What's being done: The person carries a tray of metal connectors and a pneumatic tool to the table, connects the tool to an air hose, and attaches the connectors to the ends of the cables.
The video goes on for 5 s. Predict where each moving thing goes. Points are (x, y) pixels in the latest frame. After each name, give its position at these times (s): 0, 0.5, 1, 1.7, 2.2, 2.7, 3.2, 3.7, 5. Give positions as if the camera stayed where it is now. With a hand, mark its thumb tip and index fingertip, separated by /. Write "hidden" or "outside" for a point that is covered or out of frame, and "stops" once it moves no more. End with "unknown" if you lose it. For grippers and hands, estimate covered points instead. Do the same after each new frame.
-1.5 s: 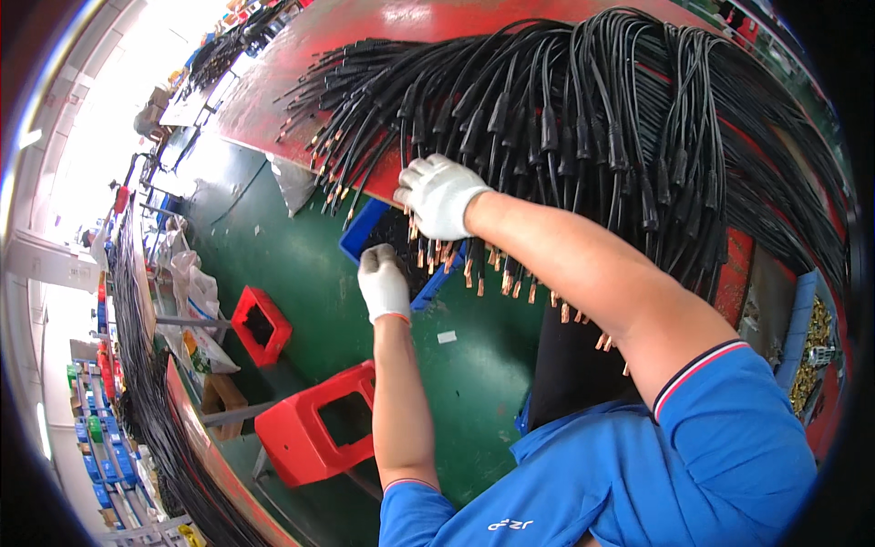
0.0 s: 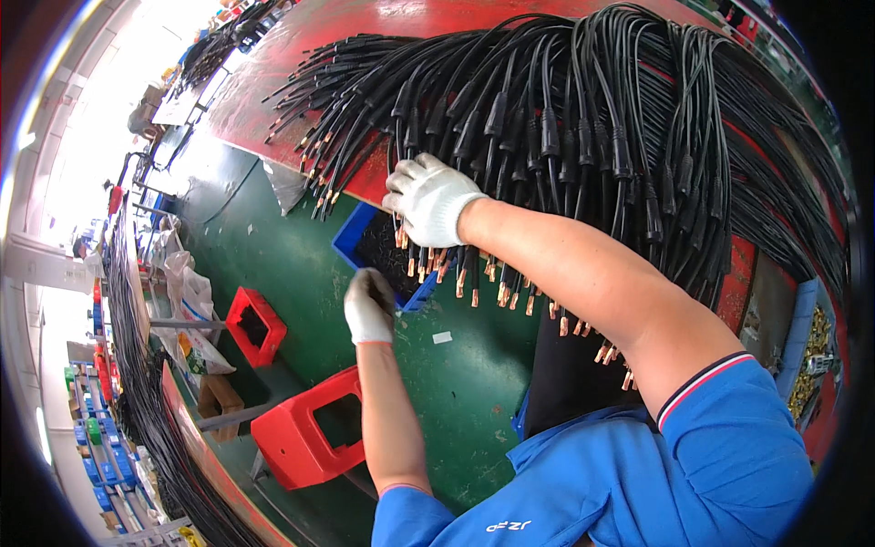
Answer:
black split cable with copper ends: (372, 127) (373, 119) (371, 129) (371, 129) (379, 127) (388, 121) (385, 115) hidden hidden
left hand: (369, 268)/(376, 270) (358, 207)/(351, 218) (374, 255)/(386, 257) (343, 308)/(343, 311) (357, 215)/(366, 222) (384, 215)/(395, 224) (301, 218)/(311, 217) (335, 166)/(341, 197) (349, 204)/(371, 220)
right hand: (409, 221)/(398, 200) (407, 226)/(393, 200) (413, 218)/(391, 197) (365, 236)/(345, 216) (406, 217)/(386, 191) (392, 208)/(372, 187) (381, 212)/(380, 197) (381, 212)/(378, 198) (377, 191)/(370, 183)

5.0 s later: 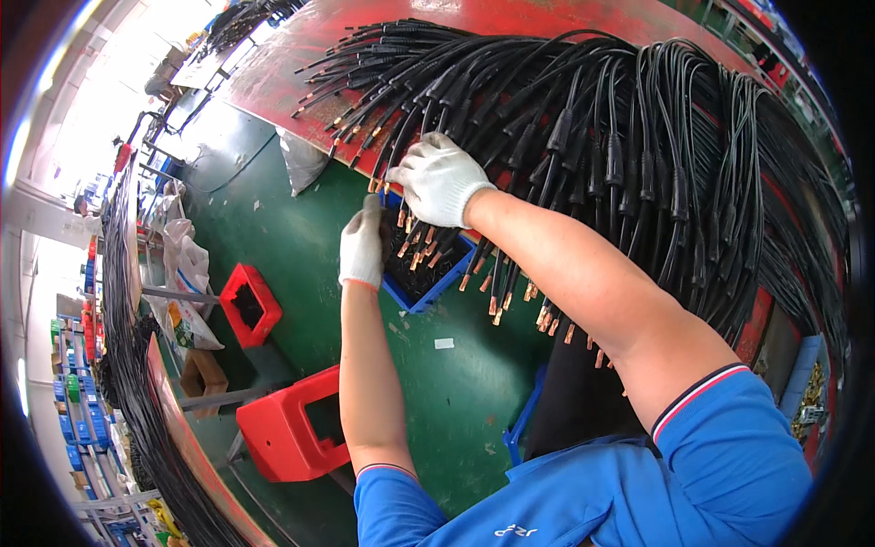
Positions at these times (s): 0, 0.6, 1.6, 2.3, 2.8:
black split cable with copper ends: hidden (379, 107) (380, 103) (389, 106) (401, 102)
left hand: (373, 197)/(393, 216) (375, 236)/(389, 256) (385, 150)/(375, 154) (321, 169)/(326, 164) (371, 155)/(361, 178)
right hand: (409, 187)/(400, 177) (402, 197)/(393, 179) (395, 186)/(391, 159) (392, 185)/(395, 160) (394, 189)/(398, 165)

